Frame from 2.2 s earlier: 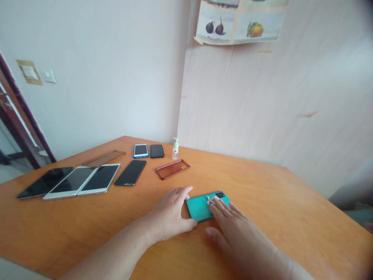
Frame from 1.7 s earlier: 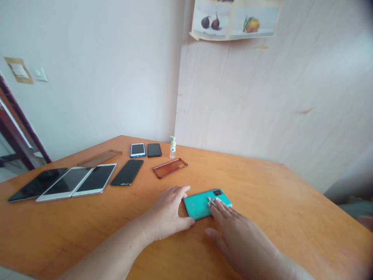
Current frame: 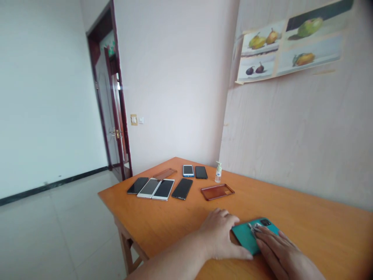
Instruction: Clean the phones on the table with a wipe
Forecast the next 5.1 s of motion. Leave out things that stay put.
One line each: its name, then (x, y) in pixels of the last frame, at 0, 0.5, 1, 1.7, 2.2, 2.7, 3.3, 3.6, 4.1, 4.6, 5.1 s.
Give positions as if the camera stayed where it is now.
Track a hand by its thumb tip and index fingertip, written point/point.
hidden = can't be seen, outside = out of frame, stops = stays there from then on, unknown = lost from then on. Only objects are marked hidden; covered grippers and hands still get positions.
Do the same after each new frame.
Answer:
teal smartphone: (256, 235) (281, 249) (298, 267) (289, 254) (280, 244) (280, 242) (287, 250) (279, 250) (280, 251) (289, 257) (289, 257)
small white wipe: (255, 228) (253, 234) (258, 235) hidden hidden (248, 226) (242, 228) (255, 231) (258, 234) (250, 234) (257, 232)
left hand: (255, 262)/(241, 226) (259, 273)/(242, 233) (260, 276)/(248, 238) (263, 278)/(246, 239) (251, 267)/(246, 225) (246, 262)/(244, 218) (247, 263)/(243, 213) (248, 265)/(245, 218) (250, 264)/(249, 230) (246, 231)/(240, 243) (239, 220)/(235, 230)
right hand: (260, 249)/(251, 235) (262, 242)/(249, 235) (271, 238)/(259, 238) (261, 251)/(251, 243) (251, 262)/(240, 234) (253, 255)/(245, 227) (247, 261)/(239, 229) (263, 240)/(260, 247) (265, 240)/(262, 239) (259, 241)/(255, 243) (271, 233)/(271, 236)

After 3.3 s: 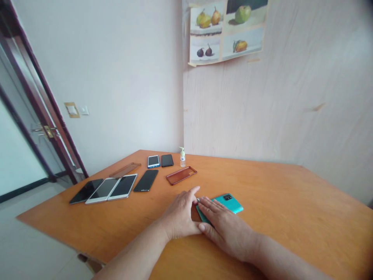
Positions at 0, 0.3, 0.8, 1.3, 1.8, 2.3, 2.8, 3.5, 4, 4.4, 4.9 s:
small white wipe: (199, 201) (208, 201) (212, 202) (205, 204) (210, 201) (211, 201) (206, 205) (205, 210) (211, 204) (208, 206) (208, 211)
left hand: (204, 227)/(200, 189) (205, 229)/(202, 192) (206, 227)/(205, 201) (200, 203)/(197, 214) (196, 196)/(193, 206) (207, 216)/(203, 190) (199, 203)/(195, 214) (197, 198)/(192, 209) (203, 211)/(204, 211) (203, 208)/(203, 212) (206, 215)/(202, 220)
right hand: (202, 227)/(197, 203) (214, 205)/(212, 211) (216, 205)/(215, 204) (211, 207)/(209, 209) (219, 198)/(220, 200) (219, 199)/(220, 199) (217, 197)/(217, 204) (218, 193)/(219, 204) (219, 194)/(214, 201) (209, 207)/(206, 208) (211, 206)/(210, 209)

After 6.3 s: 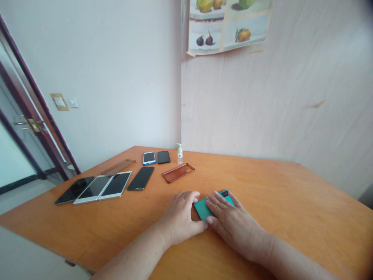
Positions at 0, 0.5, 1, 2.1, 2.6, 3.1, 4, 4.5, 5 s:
right hand: (209, 219)/(204, 203) (200, 231)/(192, 206) (207, 229)/(202, 204) (208, 235)/(203, 209) (213, 223)/(214, 203) (218, 216)/(220, 203) (214, 218)/(209, 202) (212, 220)/(205, 203) (209, 221)/(204, 202)

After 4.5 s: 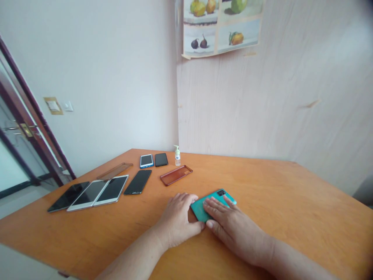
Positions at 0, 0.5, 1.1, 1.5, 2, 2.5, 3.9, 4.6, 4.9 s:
small white wipe: hidden hidden hidden hidden (194, 204) hidden (215, 195) (222, 193) (214, 200)
left hand: (200, 225)/(200, 203) (201, 226)/(200, 203) (203, 226)/(201, 204) (202, 225)/(197, 196) (204, 229)/(197, 191) (205, 231)/(199, 195) (201, 221)/(196, 204) (199, 218)/(196, 204) (196, 217)/(197, 204)
right hand: (210, 223)/(204, 205) (208, 224)/(202, 204) (207, 220)/(201, 202) (206, 221)/(201, 201) (203, 233)/(195, 205) (208, 226)/(205, 203) (215, 217)/(212, 198) (216, 219)/(219, 198) (212, 226)/(212, 202)

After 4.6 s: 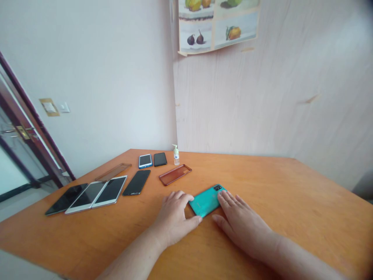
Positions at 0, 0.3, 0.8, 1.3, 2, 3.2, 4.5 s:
small white wipe: (221, 192) (213, 199) (204, 205) (197, 211) (209, 196) (224, 190) (216, 189)
left hand: (198, 218)/(195, 203) (195, 217)/(196, 203) (192, 215)/(195, 204) (189, 214)/(196, 204) (190, 212)/(196, 203) (191, 211)/(195, 204) (200, 217)/(196, 202)
right hand: (215, 218)/(218, 197) (211, 226)/(212, 201) (206, 237)/(203, 208) (203, 245)/(196, 212) (211, 218)/(206, 198) (216, 209)/(220, 192) (212, 210)/(212, 191)

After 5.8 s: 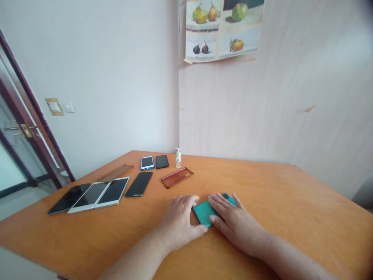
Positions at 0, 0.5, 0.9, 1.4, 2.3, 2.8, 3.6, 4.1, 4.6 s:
small white wipe: (210, 198) (199, 206) (198, 208) (205, 202) (222, 199) (220, 200) (221, 199) (214, 206) (226, 202)
left hand: (204, 229)/(201, 201) (205, 229)/(199, 198) (204, 230)/(198, 198) (205, 232)/(199, 197) (206, 229)/(202, 204) (206, 227)/(201, 205) (211, 233)/(209, 200) (207, 229)/(209, 204) (206, 229)/(210, 203)
right hand: (212, 219)/(207, 201) (206, 230)/(199, 206) (206, 237)/(198, 210) (210, 227)/(205, 205) (219, 221)/(217, 204) (221, 224)/(217, 203) (222, 223)/(216, 203) (219, 238)/(212, 208) (225, 231)/(222, 205)

